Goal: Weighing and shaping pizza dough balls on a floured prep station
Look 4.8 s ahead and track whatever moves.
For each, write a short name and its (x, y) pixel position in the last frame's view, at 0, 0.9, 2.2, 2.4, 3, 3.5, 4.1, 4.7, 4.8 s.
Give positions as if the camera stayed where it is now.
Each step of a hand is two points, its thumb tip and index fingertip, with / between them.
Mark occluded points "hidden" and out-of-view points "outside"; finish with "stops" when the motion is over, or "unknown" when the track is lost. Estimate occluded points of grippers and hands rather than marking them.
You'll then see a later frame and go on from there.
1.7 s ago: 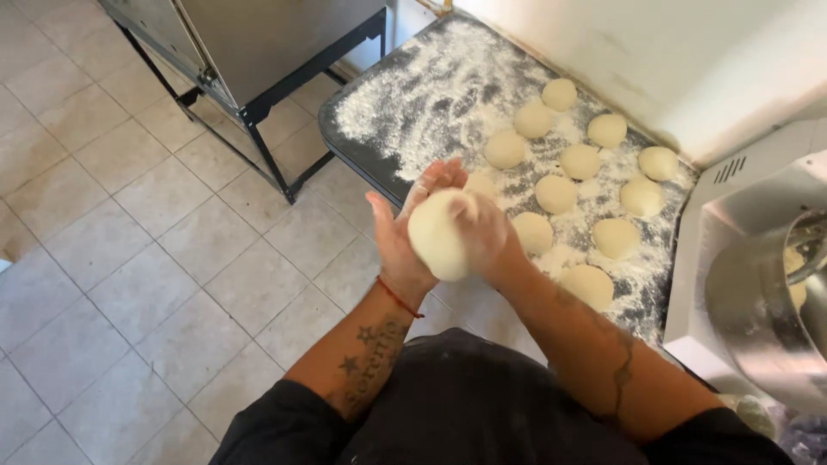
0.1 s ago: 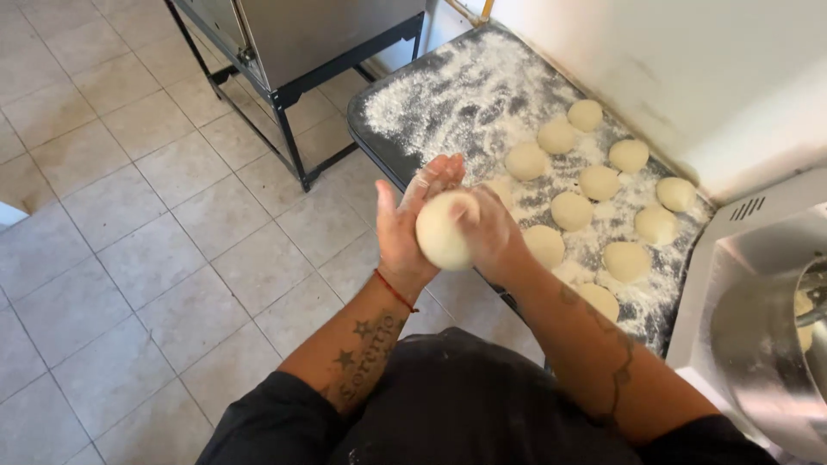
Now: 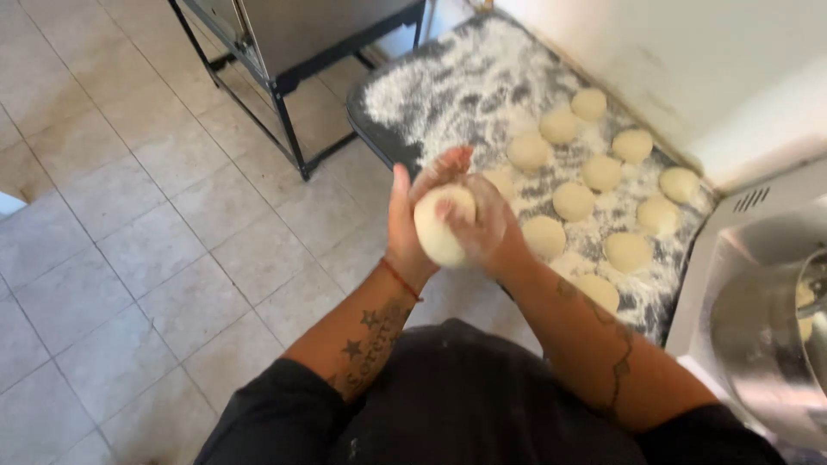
smooth round dough ball: (445, 225) (443, 217) (488, 199) (507, 194) (509, 169) (443, 136) (462, 148) stops
left hand: (393, 165)/(464, 153) (393, 162)/(451, 162) (444, 161)/(473, 167) (477, 133)/(517, 141) (488, 143)/(500, 156) (461, 125)/(443, 129) (473, 160)/(468, 148) (511, 185)/(508, 178) (532, 209)/(531, 204)
right hand: (471, 218)/(467, 195) (450, 181)/(447, 181) (505, 161)/(482, 159) (509, 164)/(499, 160) (541, 159)/(534, 152) (603, 247)/(597, 254) (621, 367)/(622, 375) (730, 443)/(723, 438) (703, 452)/(705, 437)

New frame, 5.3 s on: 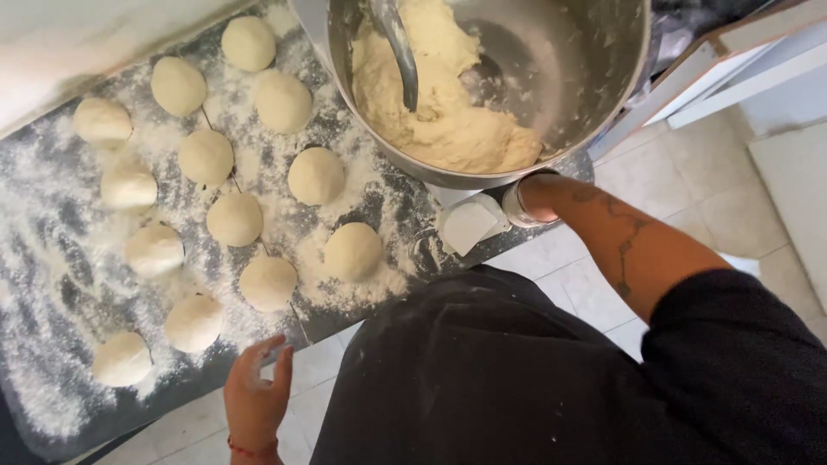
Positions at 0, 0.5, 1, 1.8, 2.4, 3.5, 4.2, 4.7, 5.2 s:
pizza dough portion: hidden hidden hidden (505, 164) (520, 59) outside outside stops
left hand: (287, 350)/(281, 340) (365, 297)/(359, 285) (542, 161)/(514, 131) (528, 168)/(483, 151) (537, 147)/(492, 156) (525, 188)/(486, 185) (533, 175)/(501, 188) unknown
right hand: (529, 212)/(530, 208) (555, 181)/(551, 178) (591, 101)/(567, 92) (525, 167)/(496, 149) (527, 52)/(498, 89) outside outside outside outside

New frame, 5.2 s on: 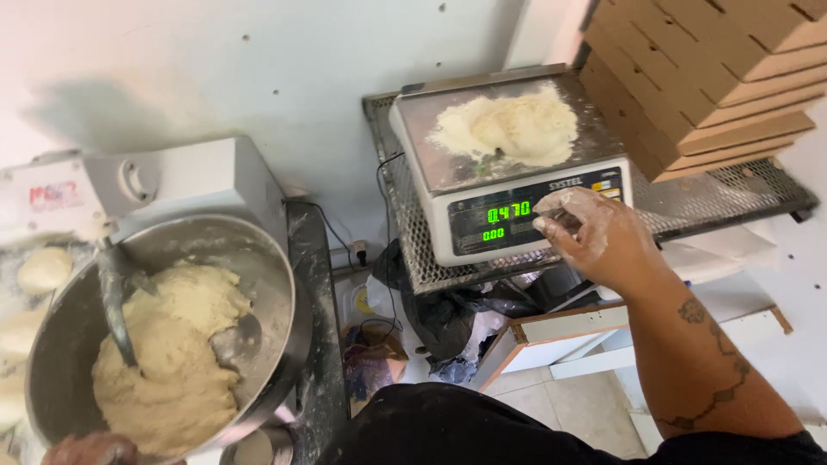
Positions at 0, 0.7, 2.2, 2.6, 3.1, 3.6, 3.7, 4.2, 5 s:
pizza dough portion: (523, 127) (523, 127) (523, 127) (523, 127) (523, 127) (523, 127) (523, 127) (526, 128) (623, 101)
left hand: outside/(99, 453) outside outside outside outside/(142, 462) (212, 452)/(188, 431) (221, 444)/(188, 432) (227, 445)/(189, 440) (261, 389)/(253, 389)
right hand: (536, 223)/(541, 212) (227, 388)/(235, 380) (549, 103)/(574, 116) (563, 108)/(576, 103) (651, 84)/(660, 79) (558, 171)/(567, 151) (533, 182)/(545, 153) (515, 158)/(529, 136) (699, 90)/(647, 59)

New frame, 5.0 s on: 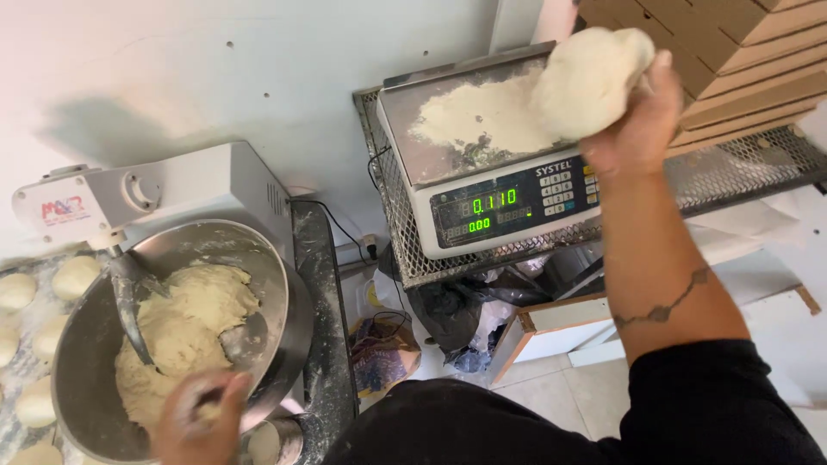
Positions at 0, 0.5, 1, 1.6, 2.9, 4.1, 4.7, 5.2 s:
pizza dough portion: (591, 81) (234, 337) outside outside outside outside outside outside
left hand: (248, 381)/(242, 380) (167, 375)/(205, 320) outside outside outside outside outside outside
right hand: (657, 65)/(609, 36) (260, 305)/(299, 235) outside outside outside outside outside outside

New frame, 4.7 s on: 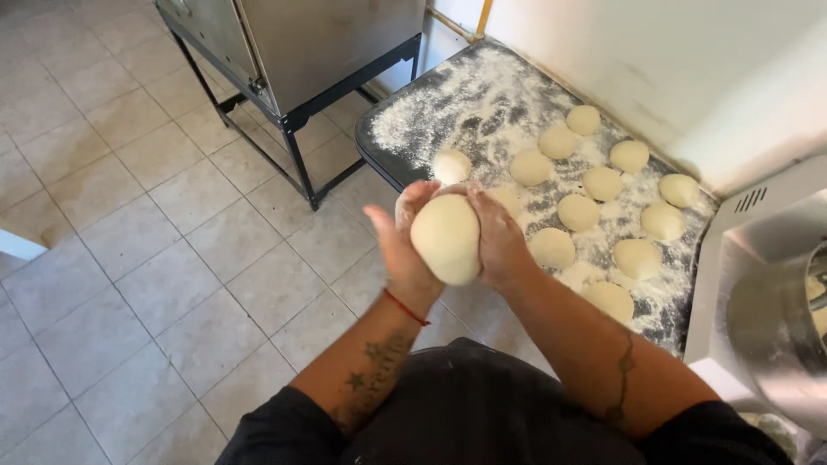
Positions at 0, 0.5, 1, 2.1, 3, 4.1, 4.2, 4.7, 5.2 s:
pizza dough portion: (447, 238) (460, 219) (463, 249) (522, 161) (481, 143) stops
left hand: (365, 211)/(430, 188) (417, 201)/(454, 206) (432, 184)/(485, 185) (511, 137)/(523, 142) (505, 130)/(492, 128) (510, 153)/(508, 146) (518, 168)/(518, 159) (596, 279)/(595, 268) (720, 328)/(724, 318)
right hand: (478, 200)/(453, 197) (483, 197)/(464, 183) (479, 213)/(476, 206) (552, 146)/(553, 128) (579, 325)/(579, 336) (759, 450)/(748, 453) (738, 461)/(732, 446) (684, 454)/(683, 463) (791, 437)/(782, 439)

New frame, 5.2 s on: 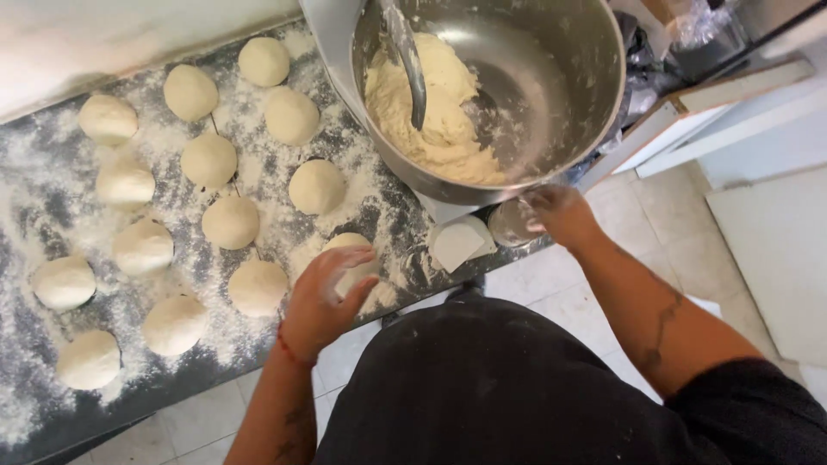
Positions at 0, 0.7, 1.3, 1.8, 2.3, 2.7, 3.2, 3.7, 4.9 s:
rough lump of dough: hidden hidden (471, 184) (512, 164) (561, 42) outside outside outside hidden
left hand: (380, 276)/(375, 256) (493, 186)/(480, 165) (480, 187)/(454, 171) (478, 191)/(458, 171) (463, 180)/(450, 167) (486, 184)/(462, 165) (487, 199)/(470, 192) (491, 214)/(467, 207) (530, 179)/(506, 175)
right hand: (530, 200)/(529, 203) (535, 154)/(520, 153) (493, 191)/(455, 186) (496, 188)/(491, 198) (564, 38)/(530, 69) outside outside outside (635, 85)/(631, 75)

